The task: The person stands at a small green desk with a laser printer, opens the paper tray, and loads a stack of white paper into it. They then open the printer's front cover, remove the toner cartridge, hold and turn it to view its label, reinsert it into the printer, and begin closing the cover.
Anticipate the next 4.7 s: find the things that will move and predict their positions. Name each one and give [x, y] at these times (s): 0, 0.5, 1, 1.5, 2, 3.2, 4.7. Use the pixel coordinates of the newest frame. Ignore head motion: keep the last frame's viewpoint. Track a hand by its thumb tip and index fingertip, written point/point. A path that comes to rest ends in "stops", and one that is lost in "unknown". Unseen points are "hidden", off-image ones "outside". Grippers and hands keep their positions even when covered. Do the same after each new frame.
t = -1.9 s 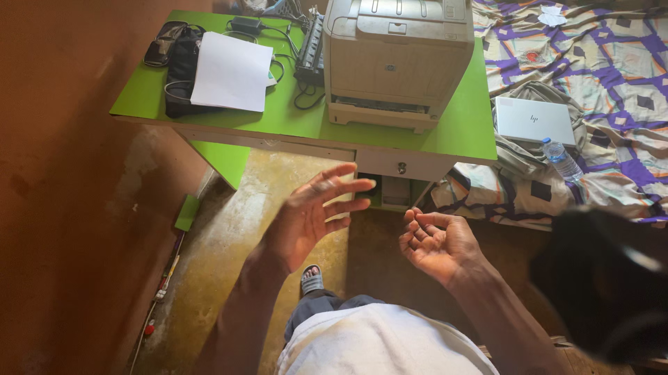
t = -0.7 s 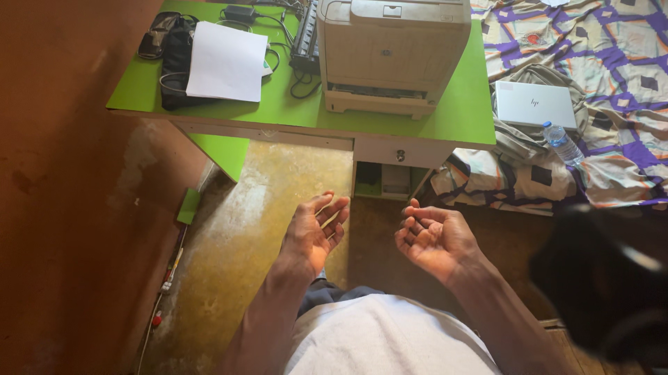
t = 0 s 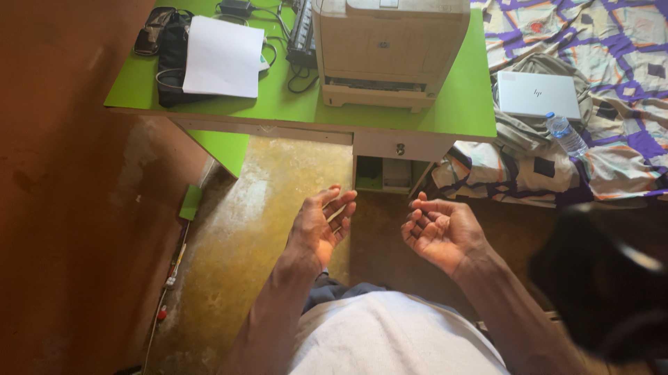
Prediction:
beige laser printer: [387, 42] [387, 42] [387, 42] [387, 42] [387, 42] [395, 24] [402, 19]
printer paper tray: [375, 97] [375, 97] [375, 97] [375, 97] [375, 97] [375, 97] [373, 126]
left hand: [334, 193]/[336, 187] [336, 192]/[337, 188] [328, 173]/[335, 172] [273, 104]/[283, 104] [292, 161]/[301, 164] [350, 70]/[315, 58] [323, 150]/[320, 140]
right hand: [424, 205]/[421, 198] [419, 189]/[411, 185] [414, 177]/[407, 179] [365, 125]/[363, 126] [352, 159]/[353, 160] [440, 52]/[481, 18] [428, 163]/[425, 155]

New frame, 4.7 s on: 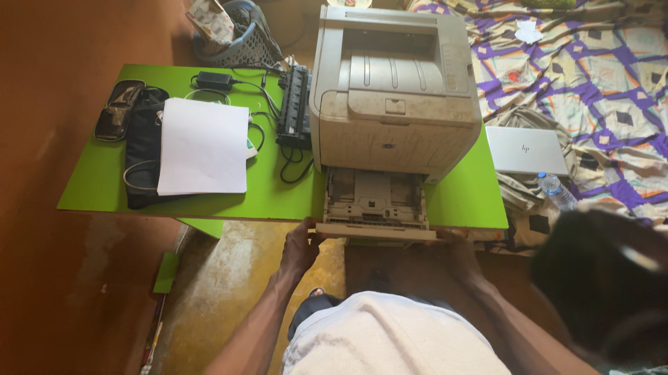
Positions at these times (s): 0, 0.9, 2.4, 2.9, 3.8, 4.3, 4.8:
printer paper tray: [375, 205] [376, 221] [381, 208] stops
stack of white paper: [204, 147] [204, 147] [204, 147] [204, 147] [194, 148] [183, 150] [183, 151]
left hand: [323, 235]/[319, 224] [322, 281]/[317, 266] [316, 261]/[316, 262] [212, 193]/[214, 195] [224, 185]/[227, 195] [219, 181]/[217, 189] [207, 189]/[187, 196]
right hand: [434, 244]/[430, 233] [434, 284]/[438, 275] [413, 240]/[417, 228] [259, 190]/[253, 164] [257, 183]/[258, 187] [236, 193]/[252, 183] [239, 192]/[253, 184]

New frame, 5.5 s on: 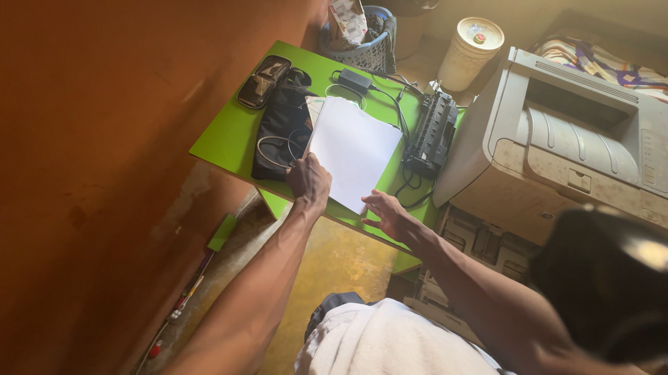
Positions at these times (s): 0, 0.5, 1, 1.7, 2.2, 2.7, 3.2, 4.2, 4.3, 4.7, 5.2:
stack of white paper: [353, 152] [354, 150] [377, 183] [570, 262] [542, 261] [518, 294] [553, 294] [525, 274] [527, 287] [514, 334] [501, 346]
left hand: [315, 166]/[315, 168] [318, 158]/[311, 151] [325, 215]/[318, 193] [534, 260]/[510, 237] [541, 275]/[519, 245] [517, 251]/[513, 229] [543, 297]/[526, 269] [547, 303]/[531, 290] [543, 309]/[525, 296] [541, 333]/[514, 290] [493, 341]/[472, 307]
right hand: [362, 201]/[372, 192] [363, 202]/[368, 201] [403, 191]/[391, 196] [554, 280]/[589, 290] [549, 292]/[552, 287] [611, 342]/[634, 327] [624, 341]/[607, 313] [566, 337]/[555, 329] [593, 360]/[571, 348] outside outside/[553, 353]

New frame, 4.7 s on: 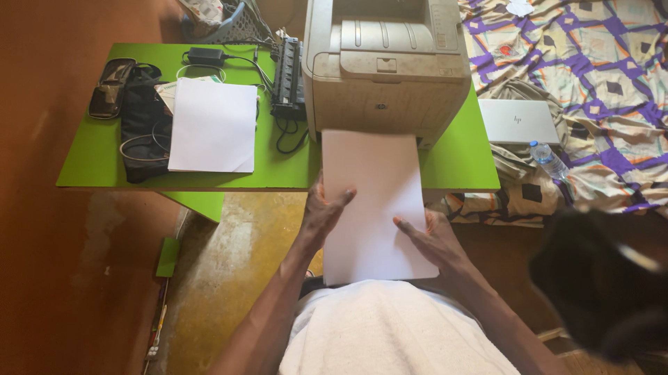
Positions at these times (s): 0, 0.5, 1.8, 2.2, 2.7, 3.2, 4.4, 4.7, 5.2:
stack of white paper: [375, 206] [383, 224] [372, 188] stops
left hand: [356, 185]/[341, 166] [355, 218]/[340, 201] [342, 191]/[334, 184] [341, 196]/[327, 185] [352, 221]/[336, 193] [348, 233]/[338, 193] [355, 236]/[347, 196] stops
right hand: [393, 218]/[395, 225] [405, 226]/[410, 208] [401, 200]/[407, 193] [405, 208]/[405, 197] [421, 214]/[422, 202] [399, 219]/[402, 202] stops

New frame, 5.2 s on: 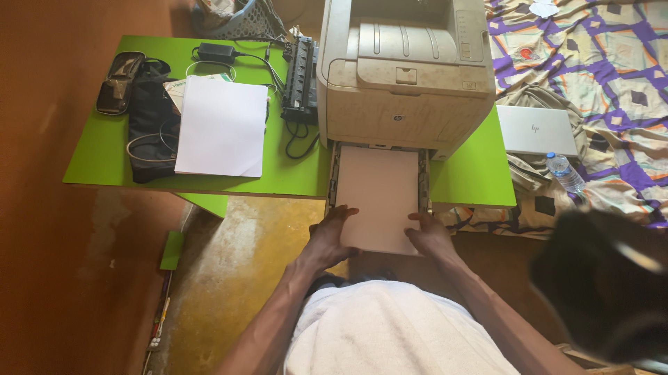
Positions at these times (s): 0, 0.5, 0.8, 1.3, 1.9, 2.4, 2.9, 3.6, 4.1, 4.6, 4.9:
stack of white paper: [379, 200] [366, 177] stops
stack of white paper: [222, 127] [222, 127] [231, 127] [229, 117] [231, 120] [229, 111] [266, 102] [287, 127] [267, 131] [368, 181] [383, 217]
left hand: [360, 255]/[354, 210] [256, 184]/[243, 167] [207, 156]/[188, 143] [205, 149]/[185, 138] [200, 140]/[193, 144] [193, 133]/[196, 123] [220, 123]/[217, 117] [243, 134]/[241, 131] [235, 164]/[229, 157] [323, 208]/[316, 199] [352, 231]/[344, 223]
right hand: [406, 231]/[412, 216] [387, 199]/[383, 182] [277, 161]/[287, 141] [257, 164]/[271, 148] [257, 167]/[274, 151] [254, 157]/[274, 145] [271, 110]/[275, 109] [303, 141]/[315, 135] [301, 162]/[304, 154] [392, 217]/[397, 213] [417, 239]/[416, 234]

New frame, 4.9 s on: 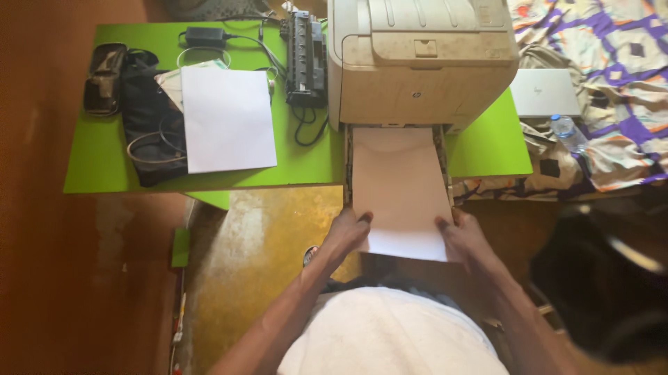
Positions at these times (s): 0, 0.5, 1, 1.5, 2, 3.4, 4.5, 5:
stack of white paper: [399, 195] [406, 182] [410, 188] [433, 191] [441, 183] [428, 171] [452, 131] [433, 146]
left hand: [370, 213]/[360, 204] [374, 207]/[367, 203] [377, 209]/[361, 194] [386, 136]/[364, 109] [373, 108]/[383, 109] [335, 119]/[370, 124] [418, 133]/[395, 124] [418, 139]/[383, 133]
right hand: [436, 215]/[433, 209] [442, 209]/[449, 197] [445, 217]/[450, 200] [488, 229]/[486, 197] [495, 224]/[500, 189] [491, 220]/[500, 186] [477, 125]/[506, 113] [458, 145]/[480, 131]

